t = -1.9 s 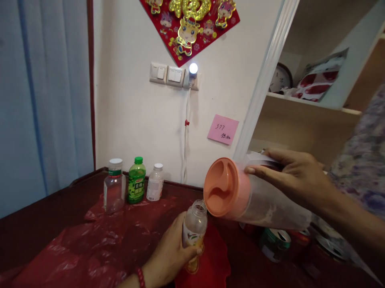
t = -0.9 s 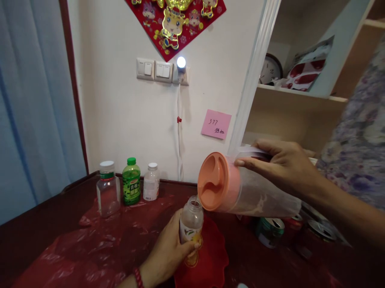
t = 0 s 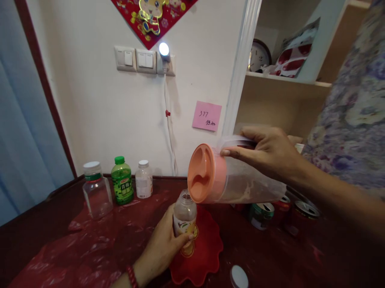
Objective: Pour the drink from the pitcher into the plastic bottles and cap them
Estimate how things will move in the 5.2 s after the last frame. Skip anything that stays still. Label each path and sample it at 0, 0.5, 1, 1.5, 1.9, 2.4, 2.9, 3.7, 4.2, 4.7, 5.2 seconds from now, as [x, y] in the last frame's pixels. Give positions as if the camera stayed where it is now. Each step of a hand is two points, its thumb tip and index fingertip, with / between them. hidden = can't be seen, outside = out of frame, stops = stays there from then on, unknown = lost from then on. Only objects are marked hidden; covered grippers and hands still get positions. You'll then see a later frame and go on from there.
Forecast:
clear pitcher with orange lid: [235, 177] [234, 177] [234, 178] [235, 177] [235, 177] [235, 176] [234, 176] [233, 178] [232, 184] [232, 196] [235, 210]
right hand: [219, 148]/[250, 154] [220, 148]/[252, 153] [221, 149]/[251, 153] [220, 149]/[249, 153] [219, 148]/[250, 152] [218, 148]/[249, 152] [219, 148]/[249, 151] [217, 150]/[248, 152] [219, 155]/[246, 160] [239, 168]/[254, 178] [262, 187]/[263, 199]

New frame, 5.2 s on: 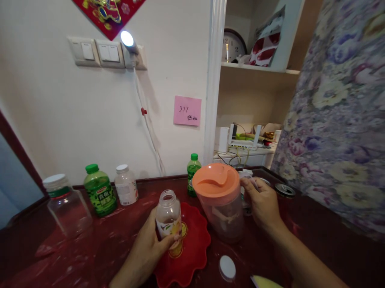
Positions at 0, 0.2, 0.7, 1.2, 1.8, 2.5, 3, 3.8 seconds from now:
clear pitcher with orange lid: [221, 203] [224, 203] [232, 201] [238, 196] stops
clear bottle with white and yellow label: [169, 219] [169, 219] [167, 219] [169, 220] [172, 221] [185, 234] [186, 237] [187, 237]
white bottle cap: [227, 267] [227, 267] [227, 267] [225, 269] [220, 259] [201, 226] [203, 230] [206, 232]
left hand: [177, 231]/[171, 205] [177, 231]/[170, 206] [179, 226]/[168, 201] [178, 228]/[167, 203] [182, 235]/[172, 206] [195, 252]/[192, 213] [196, 258]/[194, 221] [198, 257]/[194, 221]
right hand: [242, 177]/[244, 189] [248, 180]/[248, 191] [265, 178]/[265, 176] [236, 284]/[229, 270] [233, 265]/[215, 252] [210, 237]/[191, 219] [197, 249]/[206, 234] [202, 249]/[202, 227]

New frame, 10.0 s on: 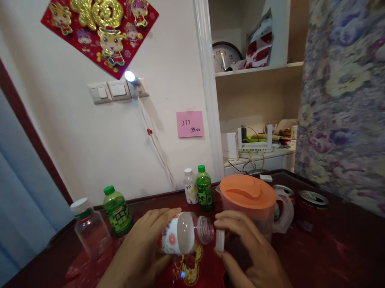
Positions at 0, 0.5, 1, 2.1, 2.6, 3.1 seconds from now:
clear pitcher with orange lid: [248, 208] [248, 208] [248, 208] [248, 219] [236, 214] [222, 208]
clear bottle with white and pink label: [183, 234] [182, 228] [188, 232] [186, 240] [189, 240] hidden
left hand: [172, 246]/[182, 212] [189, 236]/[184, 211] [196, 242]/[190, 217] [193, 262]/[191, 231] [191, 264]/[191, 229] unknown

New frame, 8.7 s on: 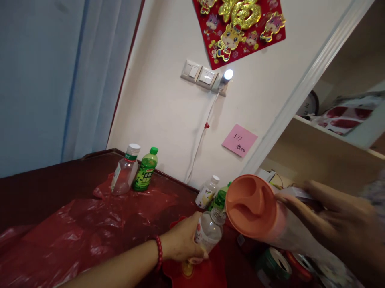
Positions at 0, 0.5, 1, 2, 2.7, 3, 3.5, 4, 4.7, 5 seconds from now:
clear pitcher with orange lid: [280, 224] [279, 224] [279, 224] [275, 224] [266, 231] [273, 245] [277, 255] [291, 253] stops
white bottle cap: hidden hidden hidden hidden hidden hidden hidden outside [242, 265] [233, 213]
right hand: [283, 201]/[295, 200] [282, 201]/[291, 196] [284, 202]/[292, 196] [278, 200]/[288, 199] [281, 200]/[286, 216] [305, 223]/[297, 239] [317, 250]/[298, 260] outside [244, 284]/[232, 260] [235, 221]/[226, 204]

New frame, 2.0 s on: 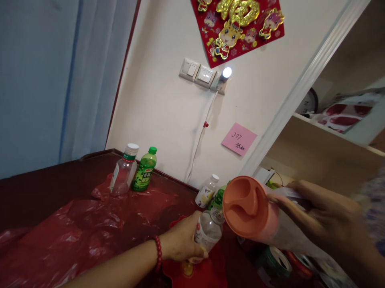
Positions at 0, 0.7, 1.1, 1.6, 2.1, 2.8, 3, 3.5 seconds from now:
clear pitcher with orange lid: [274, 223] [265, 230] [272, 244] [276, 254] [290, 252] stops
white bottle cap: hidden hidden hidden hidden outside [242, 265] [231, 213] [221, 210]
left hand: [203, 259]/[208, 227] [203, 253]/[211, 229] [206, 250]/[211, 225] [211, 248]/[212, 221] [214, 249]/[213, 223] [207, 251]/[211, 220] [205, 254]/[210, 223] [206, 256]/[210, 225]
right hand: [277, 199]/[287, 197] [280, 199]/[285, 214] [304, 221]/[296, 237] [317, 248]/[298, 258] outside [243, 284]/[231, 259] [234, 220]/[225, 203] [225, 213]/[215, 201]

